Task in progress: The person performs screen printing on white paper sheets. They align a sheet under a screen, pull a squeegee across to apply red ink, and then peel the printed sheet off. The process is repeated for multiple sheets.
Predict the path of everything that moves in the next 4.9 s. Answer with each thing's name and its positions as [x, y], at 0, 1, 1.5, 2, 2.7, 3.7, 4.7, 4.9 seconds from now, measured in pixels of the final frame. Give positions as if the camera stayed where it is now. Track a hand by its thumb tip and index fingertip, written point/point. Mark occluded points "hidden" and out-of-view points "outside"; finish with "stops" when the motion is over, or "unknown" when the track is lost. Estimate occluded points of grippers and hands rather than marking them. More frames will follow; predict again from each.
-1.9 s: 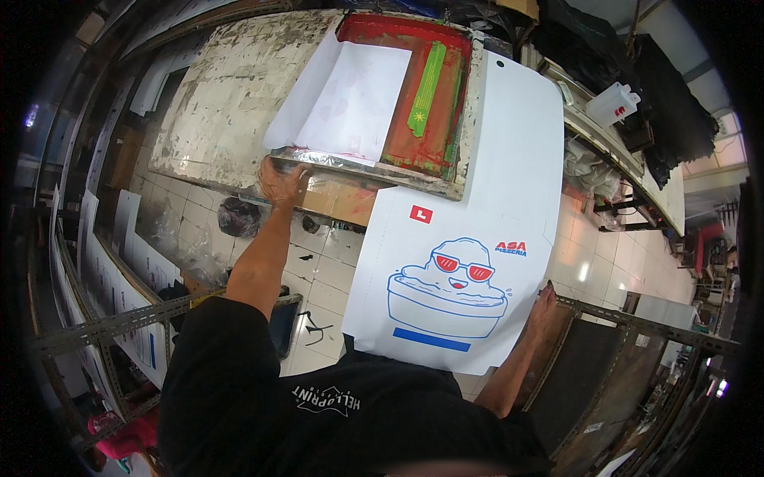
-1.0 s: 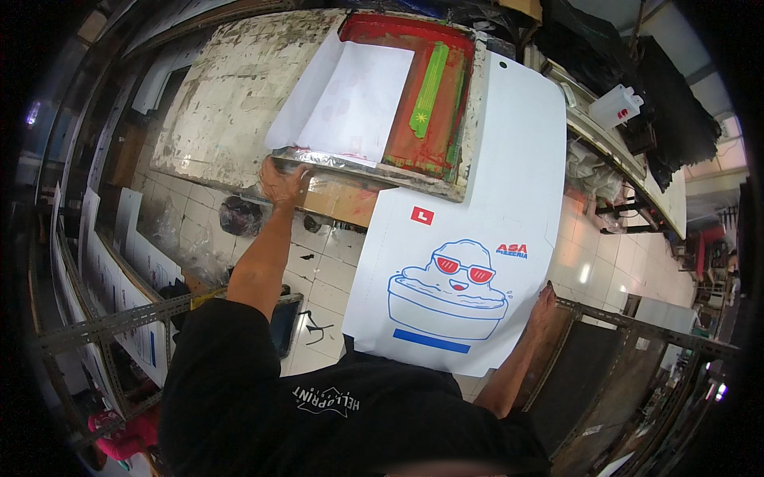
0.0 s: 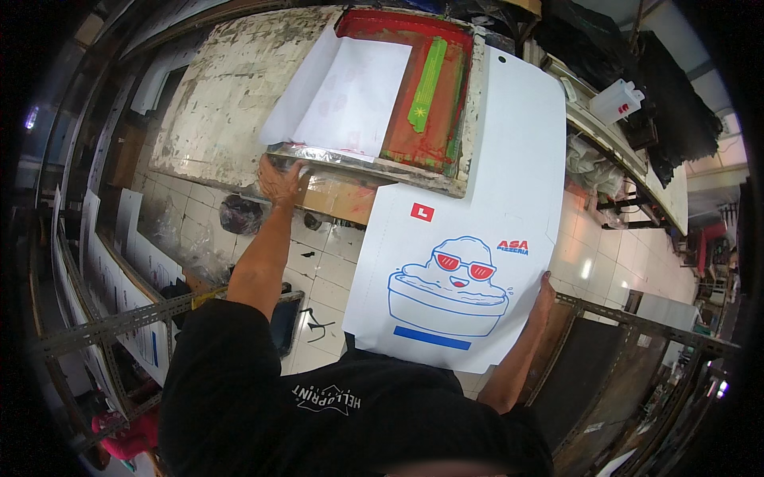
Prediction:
white printed pizza box sheet: [467, 224] [474, 221] [475, 222] [476, 221] [479, 221] [479, 220] [480, 221] [481, 210]
left hand: [306, 161]/[269, 153] [301, 163]/[268, 152] [306, 162]/[272, 152] [307, 164]/[269, 154] [305, 201]/[320, 209] [298, 176]/[313, 177] [299, 182]/[319, 184] [291, 187]/[312, 193]
right hand: [547, 273]/[540, 275] [545, 277]/[540, 280] [548, 273]/[543, 277] [553, 279]/[551, 280] [502, 355]/[510, 373] [480, 367]/[477, 353] [477, 369]/[470, 350] [475, 376]/[465, 360]

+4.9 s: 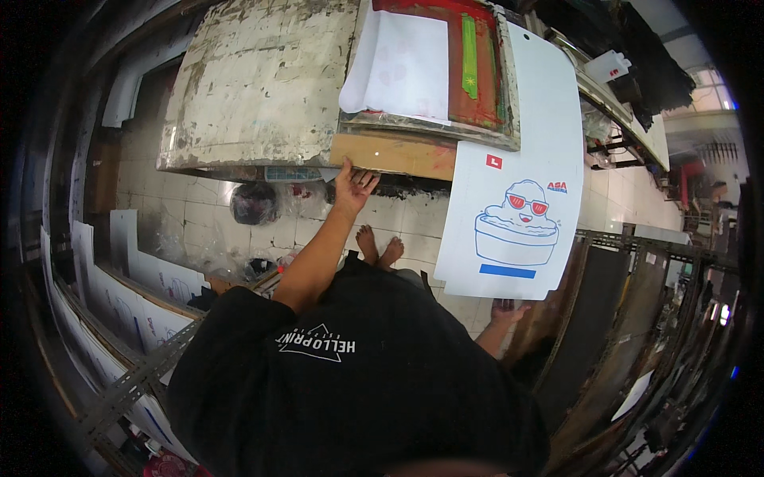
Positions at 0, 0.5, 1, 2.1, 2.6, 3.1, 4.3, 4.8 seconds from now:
worn paint-stained printing table: [337, 81] [337, 81] [337, 81] [318, 70] [317, 66] [318, 64] [389, 75] [389, 75]
left hand: [344, 158]/[358, 163] [279, 192]/[295, 194] [248, 239]/[261, 248] [196, 156]/[214, 147] [192, 158]/[210, 148] [191, 157]/[211, 150] [300, 158]/[297, 174] [371, 150]/[364, 150]
right hand: [532, 305]/[518, 294] [547, 276]/[556, 282] [447, 199]/[453, 197] [473, 173]/[461, 166] [470, 178]/[460, 171] [464, 177]/[454, 173] [534, 294]/[529, 296] [502, 312]/[512, 321]

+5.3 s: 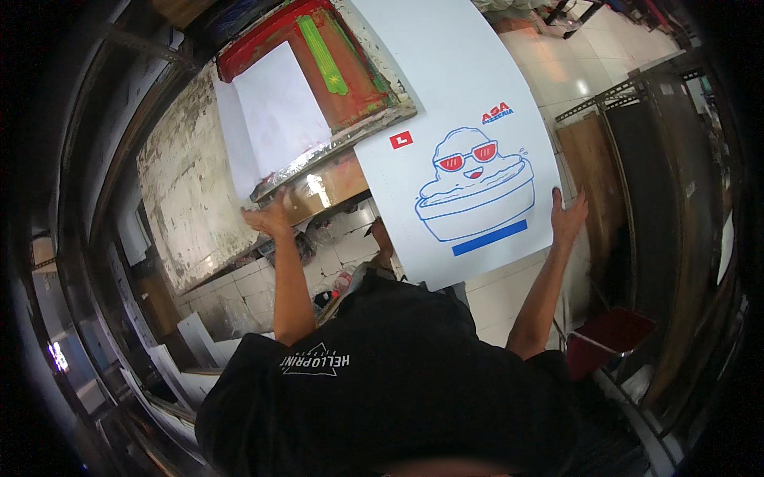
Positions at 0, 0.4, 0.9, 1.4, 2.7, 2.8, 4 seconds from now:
screen printing frame with red ink: [304, 89] [304, 90] [276, 68] [248, 54] [266, 75] [270, 81] [295, 99]
left hand: [281, 190]/[245, 207] [272, 194]/[245, 199] [216, 177]/[196, 188] [173, 156]/[160, 167] [205, 184]/[191, 191] [211, 186]/[197, 192] [268, 200]/[248, 201]
right hand: [555, 191]/[581, 185] [543, 154]/[544, 151] [543, 154]/[544, 151] [543, 152]/[544, 151] [544, 153]/[545, 150] [544, 153]/[545, 150] [554, 153]/[555, 150]

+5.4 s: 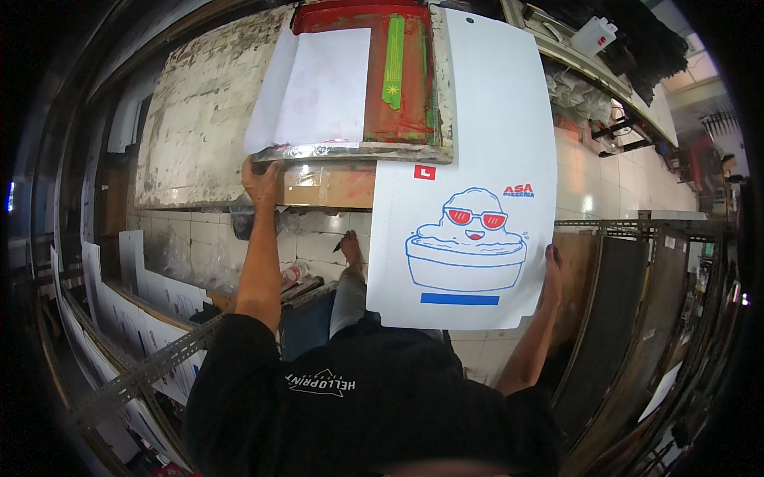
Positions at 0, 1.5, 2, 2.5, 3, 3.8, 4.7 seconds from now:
right hand: [550, 247]/[548, 247] [550, 239]/[548, 237] [549, 239]/[549, 237] [548, 241]/[548, 237] [550, 238]/[549, 235] [551, 236]/[550, 233] [547, 219]/[562, 213]

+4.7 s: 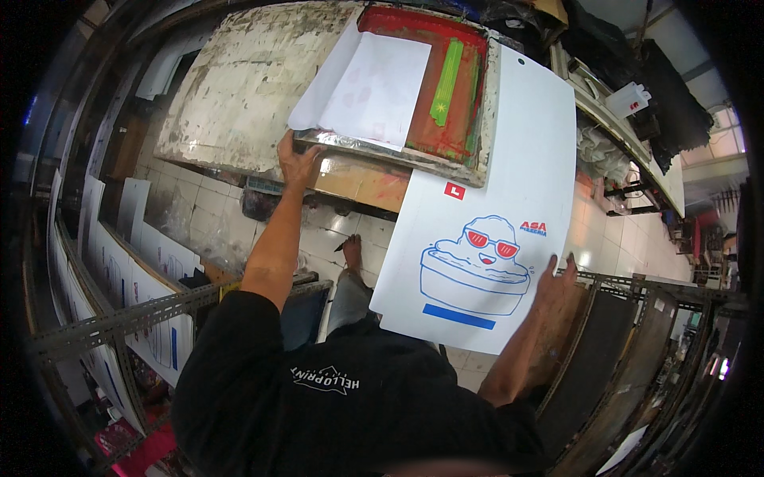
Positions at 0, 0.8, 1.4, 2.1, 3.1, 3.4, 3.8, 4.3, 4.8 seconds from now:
white printed pizza box sheet: [497, 196] [503, 200] [492, 197] [379, 181] [221, 127] [217, 116] stops
screen printing frame with red ink: [408, 91] [401, 89] [409, 55] [478, 25] [403, 32] [411, 50] [405, 75] [411, 81] [408, 87]
left hand: [323, 147]/[295, 129] [393, 262]/[395, 254] [384, 258]/[383, 247] [257, 264]/[258, 251] [145, 193]/[142, 187] [203, 146]/[188, 130] [313, 160]/[288, 133] [309, 155]/[299, 149] [314, 160]/[302, 150]
right hand: [553, 257]/[568, 254] [463, 174]/[466, 154] [501, 113]/[503, 95] [536, 40]/[534, 26] [533, 88]/[533, 60] [514, 131]/[525, 110] [472, 177]/[480, 156] [465, 185]/[472, 165] [463, 191]/[469, 172]

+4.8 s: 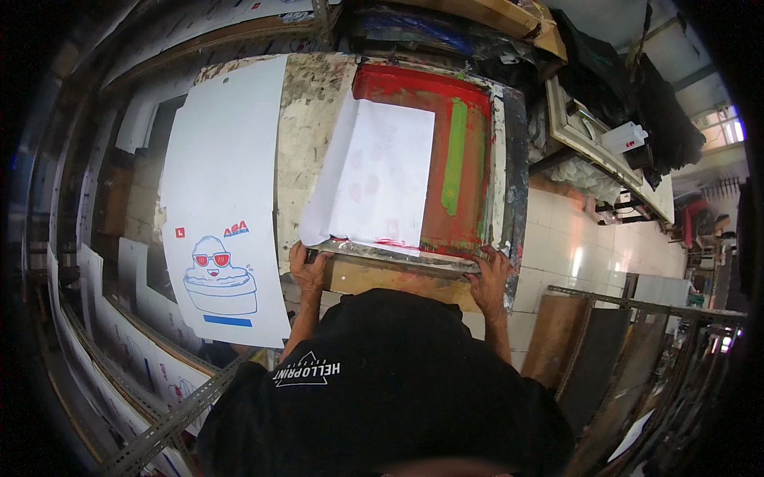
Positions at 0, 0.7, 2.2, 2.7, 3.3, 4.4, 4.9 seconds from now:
right hand: [469, 276]/[475, 259] [496, 272]/[513, 263] stops

